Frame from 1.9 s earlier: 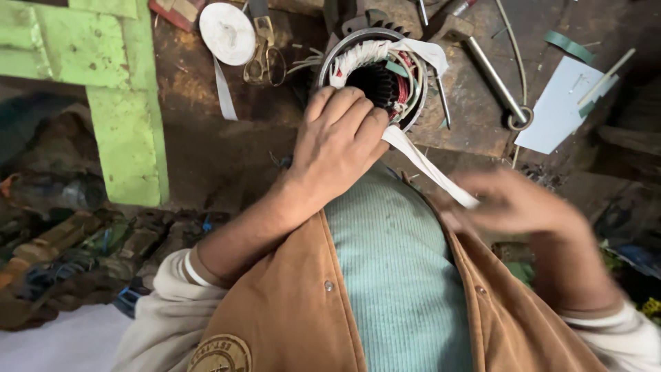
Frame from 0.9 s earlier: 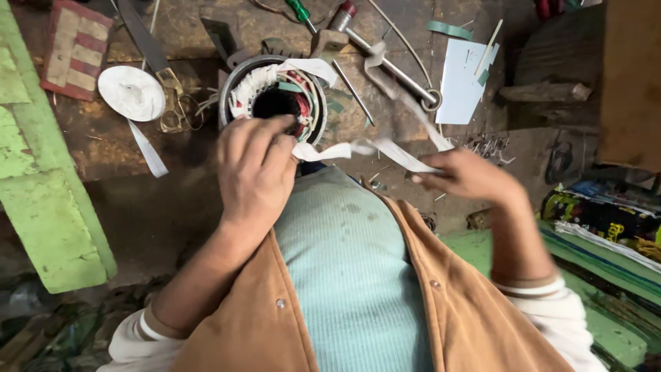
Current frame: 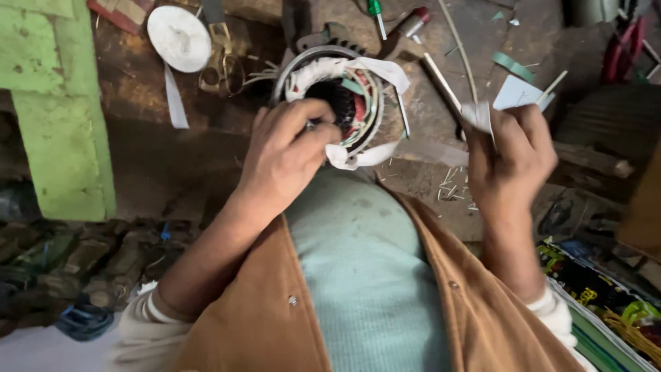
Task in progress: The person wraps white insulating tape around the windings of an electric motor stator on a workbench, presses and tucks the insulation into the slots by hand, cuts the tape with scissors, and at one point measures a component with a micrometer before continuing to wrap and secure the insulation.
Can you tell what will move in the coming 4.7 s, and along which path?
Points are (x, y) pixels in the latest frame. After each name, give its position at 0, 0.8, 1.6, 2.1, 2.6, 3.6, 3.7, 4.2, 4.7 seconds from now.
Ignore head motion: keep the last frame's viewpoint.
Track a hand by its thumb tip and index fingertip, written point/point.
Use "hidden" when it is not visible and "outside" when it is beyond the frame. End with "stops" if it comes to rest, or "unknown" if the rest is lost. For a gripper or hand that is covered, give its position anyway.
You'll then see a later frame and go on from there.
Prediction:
electric motor stator: (328, 101) (331, 104) (337, 107) (333, 102) (315, 93) (312, 94) (313, 95) (332, 101) (331, 105)
white tape strip: (418, 151) (382, 117) (352, 132) (443, 117) (421, 62) (411, 64) (416, 65) (382, 134) (395, 69)
left hand: (324, 144)/(334, 136) (334, 151)/(324, 162) (327, 156)/(321, 172) (326, 153)/(320, 167) (329, 154)/(330, 145) (334, 142)/(322, 133) (334, 142)/(322, 131) (340, 136)/(337, 119) (347, 133)/(337, 122)
right hand: (465, 120)/(473, 104) (395, 137)/(389, 112) (376, 144)/(349, 115) (344, 122)/(332, 112) (336, 120)/(339, 118) (338, 112)/(337, 106) (339, 114)/(335, 106) (385, 157)/(393, 133) (411, 140)/(414, 118)

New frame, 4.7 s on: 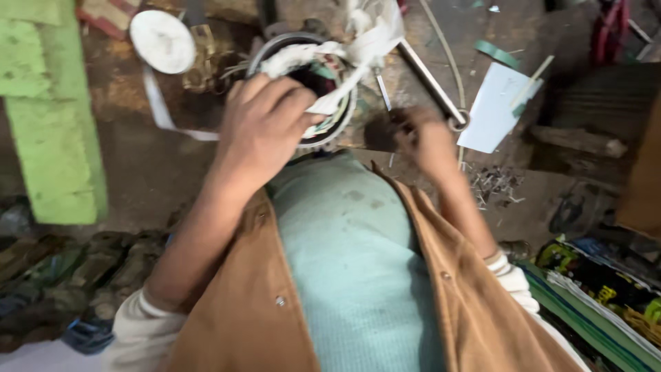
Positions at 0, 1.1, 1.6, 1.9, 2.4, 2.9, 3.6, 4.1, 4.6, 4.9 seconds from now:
electric motor stator: (304, 88) (308, 83) (296, 80) (293, 82) (290, 82) (290, 82) (290, 82) (289, 82) (288, 83) (286, 119)
white tape strip: (364, 46) (376, 39) (362, 40) (356, 39) (353, 43) (351, 40) (347, 39) (348, 41) (330, 89) (340, 16)
left hand: (322, 117)/(311, 105) (322, 110)/(307, 94) (317, 112)/(303, 96) (314, 112)/(305, 94) (307, 116)/(302, 96) (307, 114)/(303, 95) (302, 112)/(301, 93) (308, 115)/(306, 94) (296, 111)/(304, 93) (294, 111)/(302, 93)
right hand: (397, 129)/(399, 106) (456, 47)/(436, 40) (432, 55)/(411, 51) (428, 71)/(410, 64) (383, 120)/(378, 108) (354, 137)/(355, 130) (356, 135)/(358, 128) (427, 140)/(427, 132) (274, 29)/outside (144, 21)/outside

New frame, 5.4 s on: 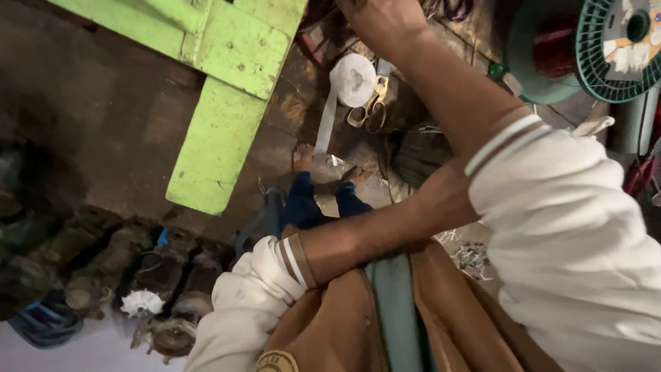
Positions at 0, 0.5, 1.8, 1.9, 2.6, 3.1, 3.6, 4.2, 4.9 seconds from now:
electric motor stator: (423, 157) (506, 166) (505, 169) (507, 171) (507, 172) (507, 173) (521, 176) (511, 172) (523, 173)
white tape strip: (591, 126) (562, 174) (567, 171) (569, 174) (573, 174) (564, 168) (591, 171) (575, 169) (557, 265)
green-handled long-nose pliers: hidden hidden (549, 234) (549, 237) (549, 240) (575, 282) (515, 197) (525, 188) (525, 188)
left hand: (518, 188)/(551, 150) (506, 187)/(520, 181) (506, 189)/(528, 182) (507, 189)/(530, 183) (511, 194)/(527, 184) (510, 191)/(527, 184) (542, 206)/(540, 189) (534, 200)/(526, 183) (551, 206)/(549, 190)

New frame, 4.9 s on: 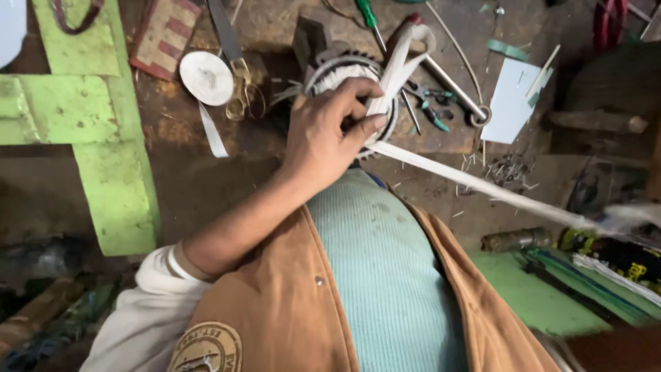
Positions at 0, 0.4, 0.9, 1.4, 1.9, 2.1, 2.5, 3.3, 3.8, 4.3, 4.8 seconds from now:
white tape strip: (454, 174) (403, 73) (399, 64) (487, 107) (397, 141) (435, 151) (405, 162) (444, 167) (423, 160) (400, 150) (396, 156)
red-headed metal hammer: (439, 70) (439, 70) (439, 70) (439, 70) (439, 70) (439, 70) (439, 70) (439, 70) (439, 70) (485, 84) (500, 129)
left hand: (385, 123)/(377, 108) (390, 122)/(382, 105) (390, 118)/(376, 94) (389, 128)/(385, 93) (374, 141)/(369, 107) (375, 139)/(363, 119) (381, 119)/(363, 109) (392, 130)/(376, 124) (346, 161)/(368, 166) (335, 143)/(352, 161) (341, 146)/(355, 155)
right hand: (589, 211)/(598, 202) (430, 64)/(418, 79) (383, 155)/(395, 144) (545, 141)/(555, 130) (398, 154)/(392, 151) (470, 161)/(460, 176) (475, 209)/(463, 206) (466, 233)/(474, 215) (451, 128)/(447, 136) (506, 102)/(492, 80) (482, 126)/(462, 120)

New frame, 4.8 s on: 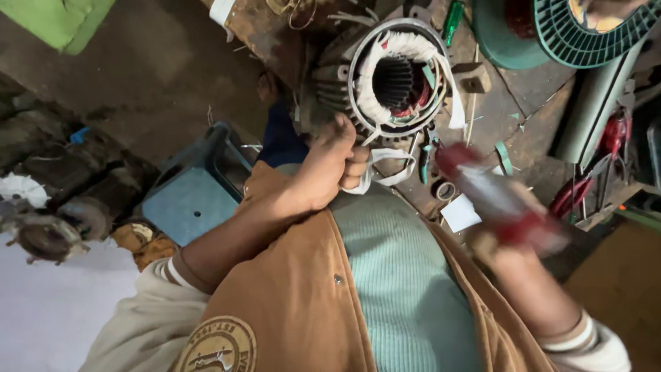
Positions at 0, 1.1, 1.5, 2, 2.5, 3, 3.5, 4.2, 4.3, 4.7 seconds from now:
electric motor stator: (393, 79) (393, 79) (393, 79) (396, 75) (400, 82) (387, 73) (396, 72) (403, 69) stops
white tape strip: (384, 165) (368, 163) (380, 158) (349, 163) (337, 163) (375, 141) (408, 145) (346, 170) stops
red-headed metal hammer: (498, 202) (484, 104) (475, 114) (465, 125) stops
left hand: (347, 115)/(349, 136) (341, 125)/(344, 149) (337, 117)/(328, 115) (354, 55)/(349, 24) (324, 63)/(319, 45) (368, 210)/(370, 196) (375, 122)/(380, 95) (341, 151)/(358, 146) (345, 148)/(361, 143) (344, 130)/(357, 120)
right hand: (480, 190)/(473, 171) (486, 137)/(493, 109) (493, 87)/(486, 66) (460, 120)/(464, 101) (449, 129)/(475, 104) (366, 157)/(347, 148) (424, 112)/(394, 123) (326, 226)/(324, 209) (339, 191)/(349, 173) (350, 152)/(365, 144)

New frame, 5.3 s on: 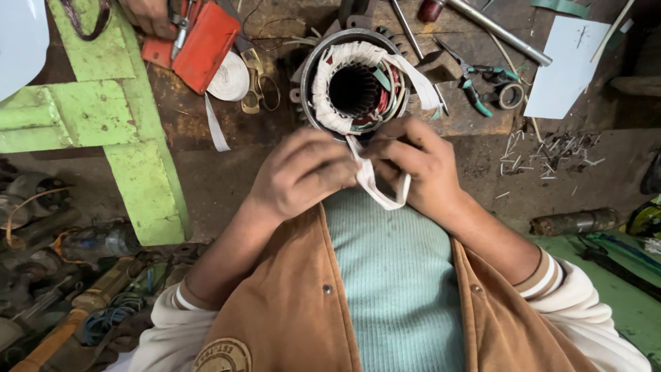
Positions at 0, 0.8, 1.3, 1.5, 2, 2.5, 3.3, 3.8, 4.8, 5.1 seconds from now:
white tape strip: (380, 194) (388, 130) (409, 122) (416, 119) (433, 113) (414, 112) (485, 113) (406, 113) (399, 130) (452, 76)
thin copper wire needle: hidden hidden hidden hidden hidden hidden hidden (473, 78) (382, 92) hidden
left hand: (354, 177)/(357, 161) (362, 137)/(358, 108) (360, 135)/(366, 120) (358, 131)/(364, 117) (352, 131)/(367, 122) (350, 134)/(356, 128) (356, 127)/(360, 119) (357, 136)/(363, 126) (367, 142)/(367, 159) (362, 147)/(366, 161)
right hand: (370, 160)/(368, 152) (382, 129)/(399, 118) unknown

